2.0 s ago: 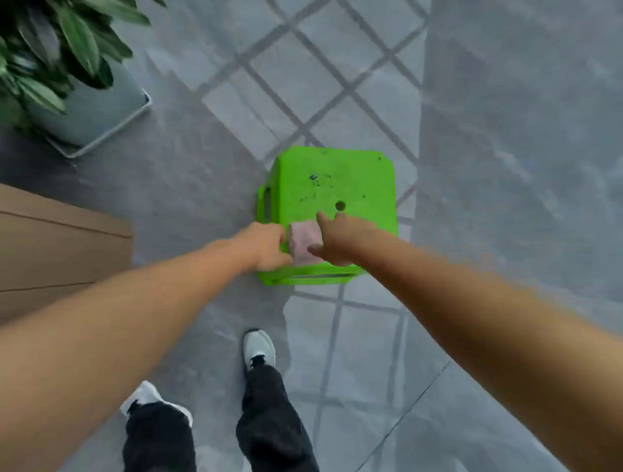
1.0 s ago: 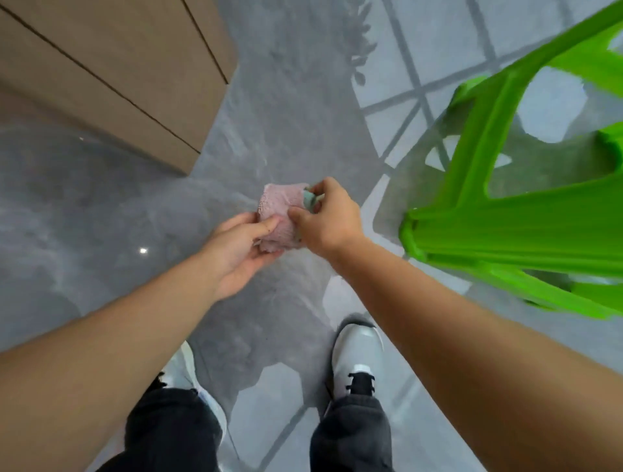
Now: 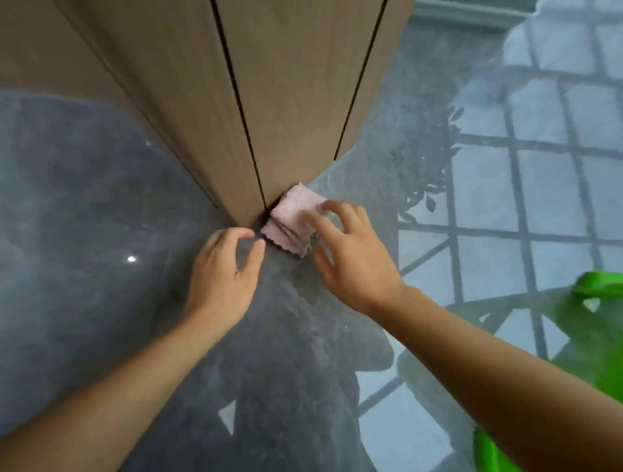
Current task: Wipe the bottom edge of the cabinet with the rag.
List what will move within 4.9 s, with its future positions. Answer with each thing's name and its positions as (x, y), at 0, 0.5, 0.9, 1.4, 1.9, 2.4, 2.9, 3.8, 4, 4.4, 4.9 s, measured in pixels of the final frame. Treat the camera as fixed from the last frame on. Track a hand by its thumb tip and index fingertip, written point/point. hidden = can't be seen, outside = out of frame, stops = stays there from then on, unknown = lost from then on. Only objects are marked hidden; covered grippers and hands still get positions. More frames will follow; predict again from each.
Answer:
pink and green rag: (294, 220) (292, 214) (375, 146) (237, 231) (299, 210) (260, 247) (349, 180) (376, 169) (356, 181) (252, 272) (115, 149)
left hand: (260, 243)/(250, 233) (248, 311)/(176, 254) (250, 313)/(180, 256) (248, 314)/(181, 257) (248, 314)/(180, 252) (249, 315)/(176, 253) (249, 311)/(176, 253) (248, 314)/(174, 252) (250, 313)/(175, 252) (214, 306)/(172, 260) (108, 300)/(55, 288)
right hand: (321, 245)/(310, 213) (267, 272)/(271, 228) (359, 167)/(351, 147) (267, 252)/(257, 227) (289, 266)/(281, 227) (226, 342)/(219, 287) (296, 233)/(296, 201) (340, 202)/(355, 163) (299, 214)/(329, 168) (224, 327)/(222, 267) (92, 185)/(99, 143)

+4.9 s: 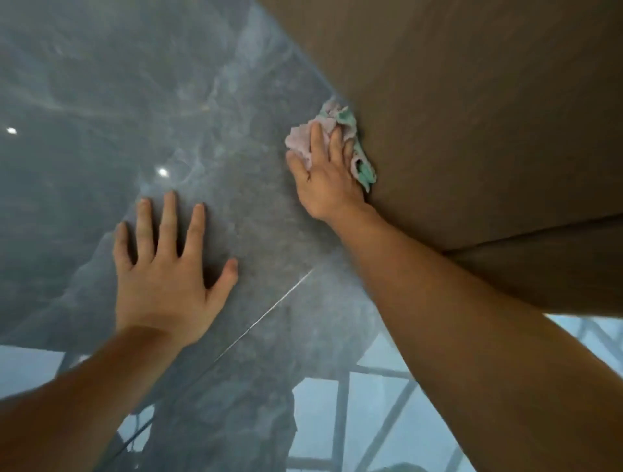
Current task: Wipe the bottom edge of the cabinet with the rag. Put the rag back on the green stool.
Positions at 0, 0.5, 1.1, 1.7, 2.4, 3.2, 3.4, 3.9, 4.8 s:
pink and green rag: (331, 144) (333, 197) (338, 236) (353, 374) (542, 350) (560, 345) (463, 350) (245, 315) hidden
left hand: (229, 258)/(193, 208) (226, 256)/(190, 205) (229, 253)/(194, 204) (228, 251)/(195, 203) (225, 249)/(192, 201) (224, 248)/(194, 200) (224, 247)/(192, 199) (209, 243)/(192, 196) unknown
right hand: (292, 154)/(321, 127) (289, 207)/(319, 172) (292, 240)/(322, 204) (290, 385)/(320, 332) (514, 336)/(539, 333) (535, 349)/(558, 360) (416, 321)/(455, 326) (181, 379)/(217, 313) unknown

